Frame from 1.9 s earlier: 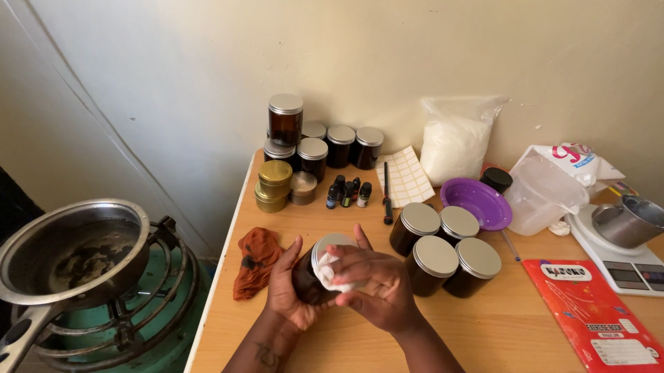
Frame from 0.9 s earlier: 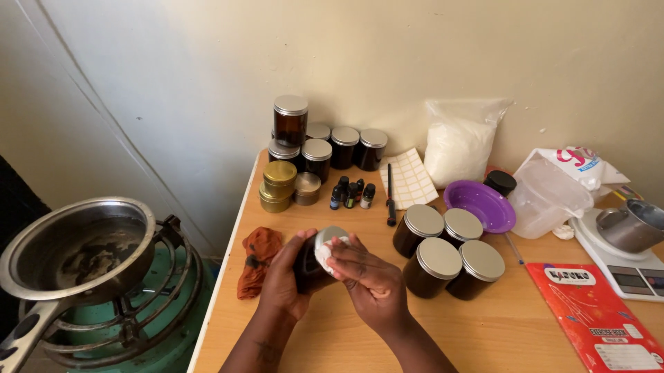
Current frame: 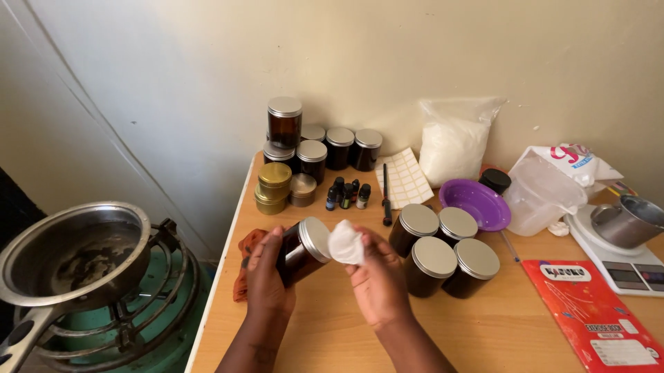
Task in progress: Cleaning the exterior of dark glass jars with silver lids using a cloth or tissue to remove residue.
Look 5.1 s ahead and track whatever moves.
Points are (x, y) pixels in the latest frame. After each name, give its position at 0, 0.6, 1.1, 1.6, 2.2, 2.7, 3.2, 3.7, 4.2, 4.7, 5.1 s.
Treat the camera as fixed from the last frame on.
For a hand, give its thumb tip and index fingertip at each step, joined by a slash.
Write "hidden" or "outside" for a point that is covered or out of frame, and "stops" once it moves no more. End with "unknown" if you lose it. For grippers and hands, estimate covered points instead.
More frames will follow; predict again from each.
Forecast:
amber glass jar with silver lid: (303, 251) (299, 255) (337, 246) (335, 258) (301, 238) (328, 250) (333, 249) (319, 253) (346, 260) (343, 264) (315, 268)
crumpled white tissue: (345, 243) (338, 262) (367, 235) (345, 237) (320, 240) (323, 232) (327, 225) (330, 217) (324, 221) (319, 225) (314, 228)
left hand: (278, 232)/(282, 228) (279, 243)/(310, 234) (301, 245)/(331, 236) (343, 286)/(323, 226) (329, 256)/(288, 218) (352, 281)/(308, 216) (341, 281)/(312, 220) (331, 261)/(313, 224) (357, 293)/(327, 225) (344, 299)/(332, 228) (323, 257)/(306, 228)
right hand: (365, 242)/(359, 231) (341, 254)/(338, 238) (372, 248)/(361, 221) (363, 237)/(347, 233) (330, 259)/(322, 234) (367, 235)/(323, 238) (376, 242)/(351, 219) (314, 282)/(328, 222) (390, 226)/(333, 234) (394, 227)/(339, 225) (304, 300)/(307, 241)

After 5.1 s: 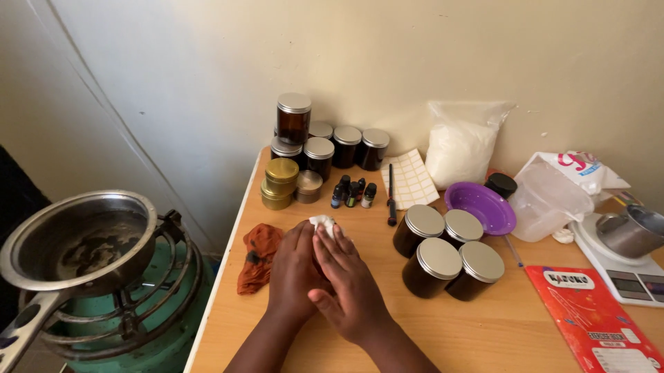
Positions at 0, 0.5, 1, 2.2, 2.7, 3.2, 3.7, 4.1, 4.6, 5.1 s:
amber glass jar with silver lid: (321, 264) (349, 259) (351, 253) (309, 231) (356, 246) (383, 230) (385, 228) (387, 223) stops
crumpled white tissue: (323, 224) (345, 223) (321, 269) (315, 249) (354, 284) (350, 288) (353, 287) (344, 252) (338, 277) (329, 274)
left hand: (328, 253)/(313, 223) (350, 291)/(336, 226) (359, 292)/(331, 218) (327, 255)/(268, 202) (372, 267)/(343, 205) (402, 261)/(406, 227) (369, 255)/(372, 214) (332, 220)/(353, 237) (326, 240)/(342, 246) (326, 245)/(337, 270)
right hand: (311, 294)/(314, 236) (400, 225)/(346, 219) (383, 228)/(334, 234) (330, 277)/(312, 268) (374, 277)/(362, 278) (362, 281)/(351, 284) (362, 277)/(354, 283) (354, 250)/(354, 225) (363, 241)/(357, 226) (512, 174)/(502, 173)

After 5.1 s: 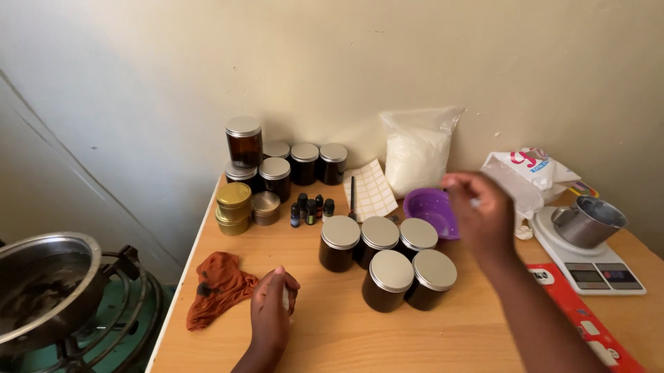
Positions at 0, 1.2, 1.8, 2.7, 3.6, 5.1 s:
crumpled white tissue: (286, 298) (268, 296) (264, 297) (266, 295) (271, 290) hidden
white paper towel sheet: hidden hidden hidden hidden (545, 148) (280, 270)
left hand: (281, 269)/(295, 292) (261, 270)/(282, 291) (255, 270)/(278, 291) (256, 270)/(281, 292) (264, 266)/(285, 285) (254, 266)/(262, 245)
right hand: (452, 182)/(444, 181) (540, 170)/(538, 172) (518, 192)/(517, 193) (516, 192)/(511, 186) (575, 112)/(575, 111) (332, 281)/(345, 258)

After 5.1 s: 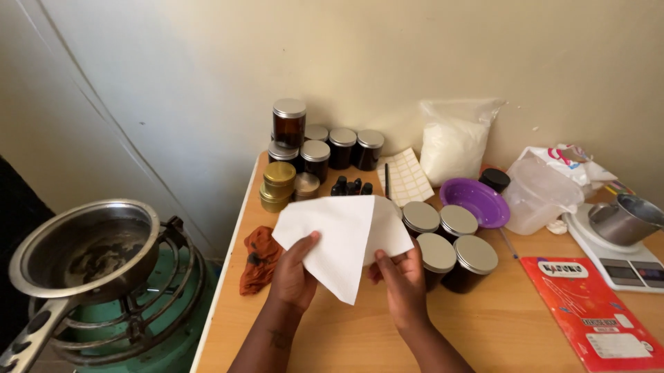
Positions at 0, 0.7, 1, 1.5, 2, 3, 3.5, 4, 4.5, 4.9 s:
crumpled white tissue: hidden hidden hidden (282, 241) (311, 240) (341, 260) (352, 267) (352, 268) (297, 277) (277, 261)
rust-orange cloth: (259, 259) (259, 259) (259, 259) (259, 259) (259, 259) (259, 259) (270, 246) (291, 249) (263, 239) (249, 231)
white paper towel sheet: (340, 238) (352, 250) (350, 249) (410, 274) (338, 320) (327, 323) stops
left hand: (317, 233)/(318, 216) (329, 248)/(319, 232) (328, 245)/(319, 232) (290, 233)/(283, 219) (320, 230)/(317, 237) (326, 236)/(353, 252) (264, 260)/(279, 241) (278, 223)/(285, 229) (259, 213)/(253, 221) (263, 213)/(263, 229)
right hand: (380, 254)/(390, 234) (404, 267)/(451, 235) (391, 267)/(421, 238) (406, 255)/(395, 240) (389, 301)/(354, 296) (353, 279)/(338, 259) (355, 269)/(348, 258) (355, 269)/(348, 259) (302, 272)/(291, 262) (274, 275)/(258, 250)

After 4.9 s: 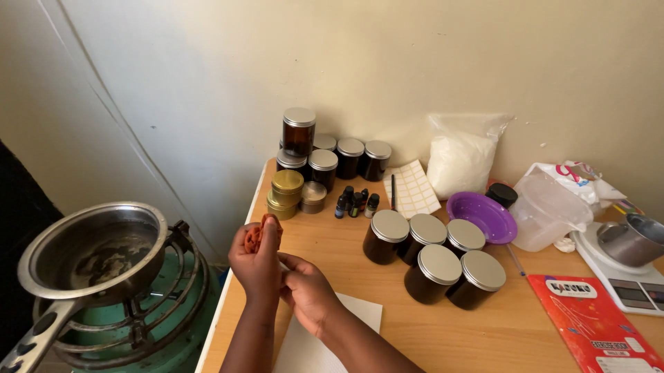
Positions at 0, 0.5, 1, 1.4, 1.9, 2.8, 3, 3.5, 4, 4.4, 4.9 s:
crumpled white tissue: (282, 269) (327, 247) (349, 258) (361, 290) (352, 314) (373, 294) (375, 294) (372, 290) stops
rust-orange cloth: (255, 238) (229, 241) (270, 248) (283, 237) (336, 263) (326, 267) (327, 271) (325, 266) (330, 258) stops
left hand: (270, 220)/(270, 236) (250, 236)/(228, 240) (250, 231)/(270, 225) (257, 224)/(270, 212) (298, 250)/(306, 216) (300, 238)/(300, 232) (310, 247)/(315, 248) (302, 247)/(307, 243) (307, 255)/(313, 224) (290, 247)/(303, 228) (303, 231)/(322, 233)
right hand: (278, 283)/(263, 257) (339, 246)/(327, 236) (363, 253)/(350, 243) (358, 256)/(364, 271) (374, 257)/(347, 259) (360, 267)/(354, 254) (356, 264)/(366, 271) (358, 262)/(358, 256) (364, 261)/(366, 252) (375, 255)/(373, 250) (370, 255)/(369, 246)

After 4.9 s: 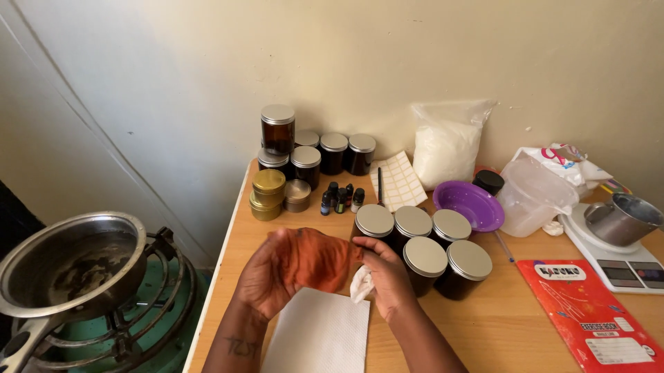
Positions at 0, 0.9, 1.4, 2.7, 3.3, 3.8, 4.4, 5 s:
crumpled white tissue: (361, 284) (352, 299) (543, 270) (305, 240) (340, 249) (328, 263) (316, 257) (317, 260)
rust-orange cloth: (314, 259) (326, 265) (520, 215) (506, 268) stops
left hand: (284, 230)/(305, 231) (325, 255)/(328, 261) (291, 242)/(301, 243) (275, 228)/(330, 245) (294, 237)/(307, 238) (319, 252)/(328, 247) (313, 257)/(316, 248) (303, 246)/(321, 255)
right hand: (355, 250)/(354, 241) (333, 263)/(337, 258) (543, 226)/(553, 222) (317, 266)/(301, 243) (347, 254)/(344, 228) (340, 251)/(341, 246) (338, 254)/(341, 242) (330, 270)/(312, 244)

